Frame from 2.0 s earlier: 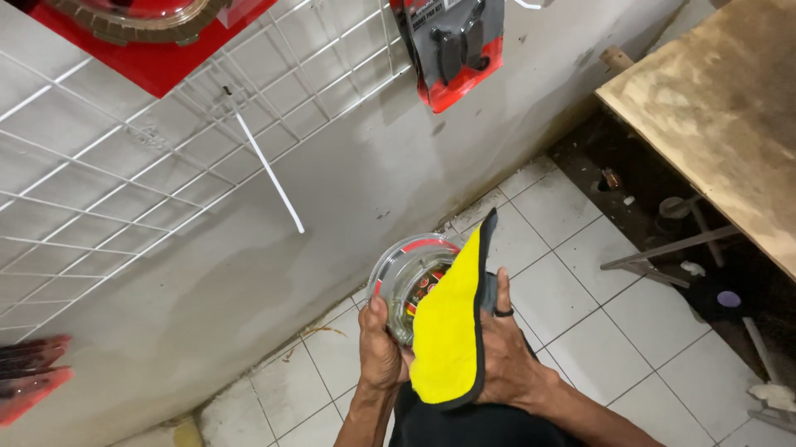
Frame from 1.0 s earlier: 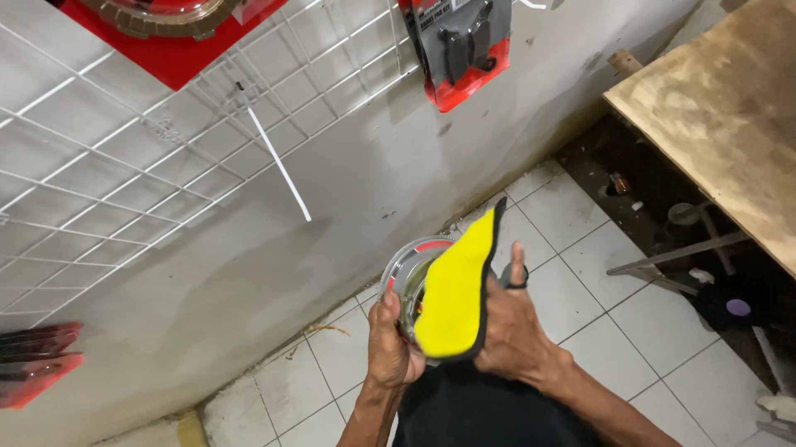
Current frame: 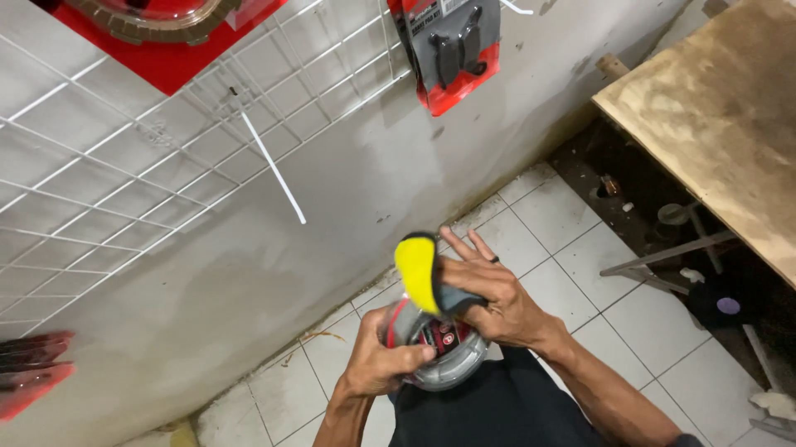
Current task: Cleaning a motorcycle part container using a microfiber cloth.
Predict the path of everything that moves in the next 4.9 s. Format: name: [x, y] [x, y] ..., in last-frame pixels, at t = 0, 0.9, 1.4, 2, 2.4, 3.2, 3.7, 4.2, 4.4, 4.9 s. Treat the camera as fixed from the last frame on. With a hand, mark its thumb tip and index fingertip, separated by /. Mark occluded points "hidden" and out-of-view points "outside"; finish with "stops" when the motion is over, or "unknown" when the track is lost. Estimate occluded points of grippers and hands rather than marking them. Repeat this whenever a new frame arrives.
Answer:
round clear plastic brake shoe container: [435, 341] [425, 329] [427, 332] [404, 308] [420, 292] [433, 314] [407, 279] [410, 276] [417, 263] [407, 273]
yellow and grey microfiber cloth: [425, 276] [453, 271] [440, 267] [577, 223] [487, 289] [477, 269] [476, 264] [506, 263] [457, 301] [444, 280]
left hand: [427, 355]/[439, 309] [418, 355]/[428, 312] [413, 349]/[428, 313] [381, 343]/[398, 282] [427, 347]/[410, 296] [425, 356]/[444, 304] [404, 323]/[403, 272] [408, 309]/[404, 266] [414, 306]/[422, 278] [413, 313]/[422, 273]
right hand: [463, 313]/[431, 280] [450, 315]/[441, 256] [458, 299]/[433, 260] [641, 211]/[617, 204] [494, 290]/[465, 284] [468, 303]/[460, 268] [465, 297]/[459, 299] [512, 308]/[496, 299] [439, 351]/[427, 327] [434, 314]/[430, 284]

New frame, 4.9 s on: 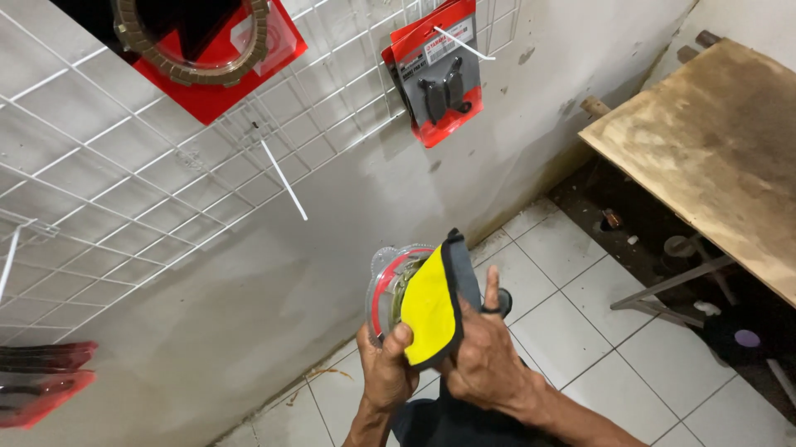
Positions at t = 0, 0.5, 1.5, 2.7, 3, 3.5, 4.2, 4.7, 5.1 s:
round clear plastic brake shoe container: [403, 296] [403, 306] [420, 339] [434, 354] [408, 313] [416, 328] [447, 377] [443, 378] [417, 333]
yellow and grey microfiber cloth: [437, 302] [446, 277] [418, 275] [423, 294] [449, 275] [497, 290] [431, 304] [429, 303] [470, 299]
left hand: [408, 331]/[416, 297] [405, 332]/[415, 292] [438, 357]/[432, 320] [420, 363]/[430, 334] [397, 339]/[406, 305] [390, 357]/[405, 314] [421, 387]/[442, 360] [416, 380]/[440, 355] [391, 348]/[409, 317]
right hand: [427, 333]/[423, 306] [432, 314]/[429, 270] [423, 305]/[415, 283] [453, 315]/[423, 301] [452, 300]/[438, 278] [512, 298]/[495, 290] [438, 320]/[450, 324] [435, 310]/[432, 316] [482, 289]/[469, 283]

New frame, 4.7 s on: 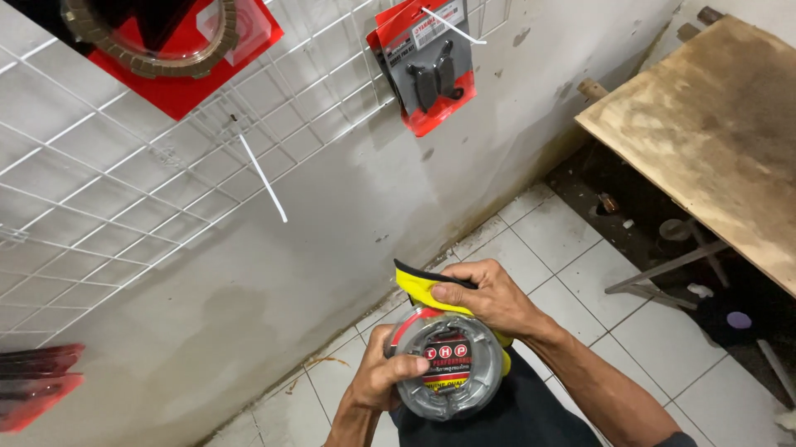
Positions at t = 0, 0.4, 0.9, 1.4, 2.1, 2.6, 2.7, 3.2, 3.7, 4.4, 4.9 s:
round clear plastic brake shoe container: [445, 363] [418, 319] [436, 358] [415, 333] [402, 295] [400, 297] [398, 297] [401, 296] [417, 313] [390, 298] [428, 348]
yellow and grey microfiber cloth: [430, 288] [471, 284] [414, 291] [428, 267] [454, 330] [450, 345] [450, 347] [454, 344] [476, 308] [428, 290] [396, 294]
left hand: [418, 365]/[441, 340] [392, 334]/[411, 303] [433, 349]/[433, 305] [407, 347]/[416, 321] [403, 329]/[402, 310] [396, 332]/[397, 307] [394, 333]/[391, 304] [394, 335]/[391, 299] [400, 344]/[393, 267] [405, 328]/[386, 266] [428, 351]/[426, 311]
right hand: [437, 295]/[433, 302] [484, 274]/[470, 268] [437, 320]/[415, 309] [427, 297]/[422, 272] [469, 291]/[455, 300] [457, 296]/[439, 300] [457, 295]/[438, 297] [457, 289]/[439, 288] [464, 279]/[444, 270] [437, 344]/[404, 310] [440, 317]/[411, 301]

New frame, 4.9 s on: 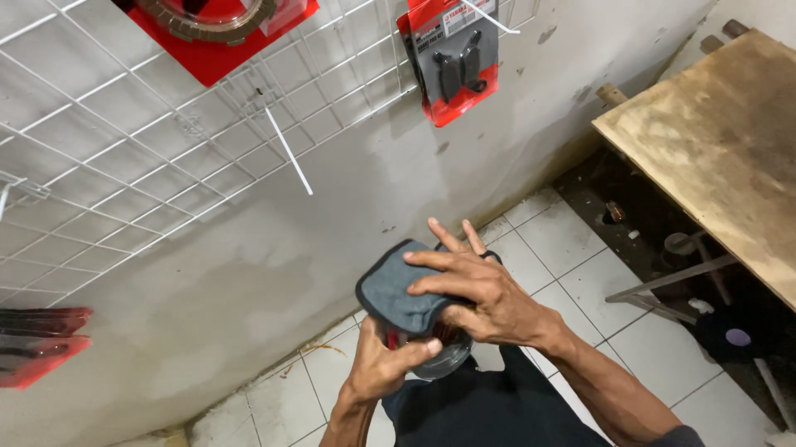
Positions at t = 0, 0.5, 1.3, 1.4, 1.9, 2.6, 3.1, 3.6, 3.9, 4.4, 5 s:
round clear plastic brake shoe container: [429, 344] [408, 296] [398, 320] [404, 318] [398, 308] [406, 303] [411, 296] [413, 294] [413, 294] [408, 297] [421, 335]
yellow and grey microfiber cloth: [400, 288] [458, 264] [423, 276] [434, 271] [433, 278] [434, 292] [440, 306] [441, 305] [445, 304] [440, 304] [440, 281]
left hand: [430, 346]/[430, 306] [411, 328]/[383, 262] [405, 336]/[396, 263] [406, 331]/[395, 261] [375, 329]/[384, 273] [387, 320]/[390, 263] [387, 309]/[397, 273] [390, 305]/[401, 273] [390, 308]/[399, 272] [390, 310]/[397, 271] [425, 341]/[433, 293]
right hand: [443, 314]/[416, 295] [458, 293]/[455, 252] [440, 324]/[428, 284] [445, 327]/[433, 288] [451, 342]/[427, 308] [460, 339]/[437, 305] [457, 354]/[438, 321] [456, 351]/[438, 318] [454, 353]/[440, 320] [449, 356]/[434, 323] [439, 327]/[428, 286]

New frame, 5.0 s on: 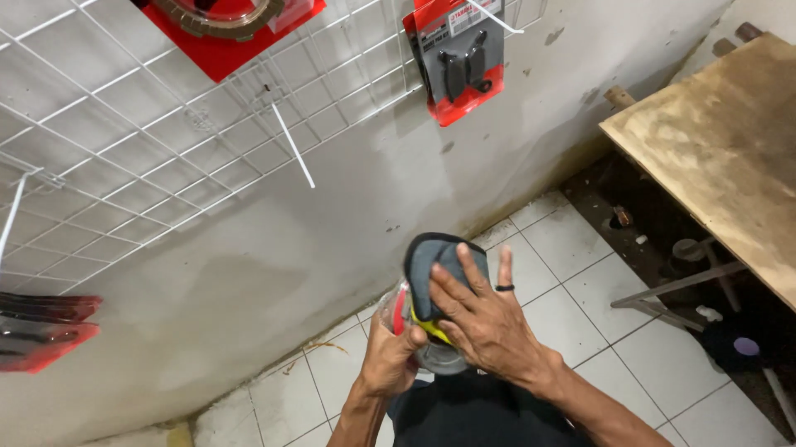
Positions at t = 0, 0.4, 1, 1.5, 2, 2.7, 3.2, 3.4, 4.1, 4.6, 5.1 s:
round clear plastic brake shoe container: [420, 329] [434, 340] [422, 308] [421, 303] [414, 298] [409, 301] [413, 308] [417, 307] [438, 324] [443, 353] [447, 379]
yellow and grey microfiber cloth: [440, 276] [426, 288] [455, 300] [456, 303] [458, 311] [452, 313] [455, 314] [459, 308] [472, 285] [423, 323] [411, 321]
left hand: [424, 335]/[433, 288] [441, 347]/[440, 310] [427, 326]/[425, 289] [423, 324]/[419, 276] [417, 321]/[403, 261] [438, 336]/[377, 284] [440, 345]/[384, 287] [442, 347]/[387, 286] [457, 363]/[422, 279] [456, 386]/[454, 355] [436, 381]/[439, 316]
right hand: [439, 321]/[428, 281] [433, 309]/[427, 287] [459, 285]/[451, 251] [462, 289]/[456, 260] [461, 299]/[453, 270] [454, 314]/[440, 292] [461, 307]/[448, 290] [464, 300]/[450, 286] [471, 297]/[458, 256] [441, 358]/[417, 353] [430, 361]/[407, 330]

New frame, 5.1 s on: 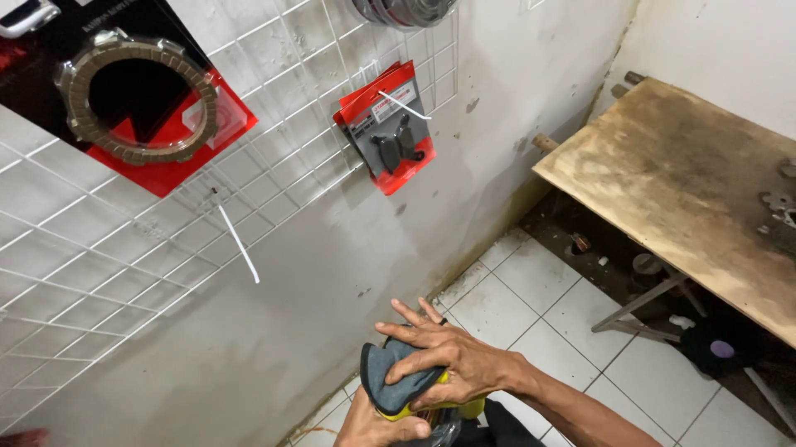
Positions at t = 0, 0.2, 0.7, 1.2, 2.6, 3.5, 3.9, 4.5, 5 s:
round clear plastic brake shoe container: [438, 427] [419, 410] [384, 343] [379, 339] [425, 407] [401, 383] [396, 380] [396, 371] [388, 367]
yellow and grey microfiber cloth: [398, 372] [402, 360] [433, 353] [438, 356] [461, 369] [451, 363] [446, 363] [443, 359] [446, 329]
left hand: [426, 430]/[424, 365] [412, 416]/[415, 372] [390, 364]/[367, 307] [356, 366]/[346, 319] [408, 409]/[395, 326] [370, 377]/[374, 324] [366, 374]/[370, 325] [364, 368]/[367, 314] [363, 374]/[357, 313]
right hand: [420, 411]/[394, 382] [416, 382]/[391, 361] [438, 330]/[434, 294] [444, 322]/[424, 327] [404, 358]/[430, 358] [411, 327]/[406, 337] [412, 324]/[413, 338] [421, 309]/[412, 326] [462, 288]/[438, 297]

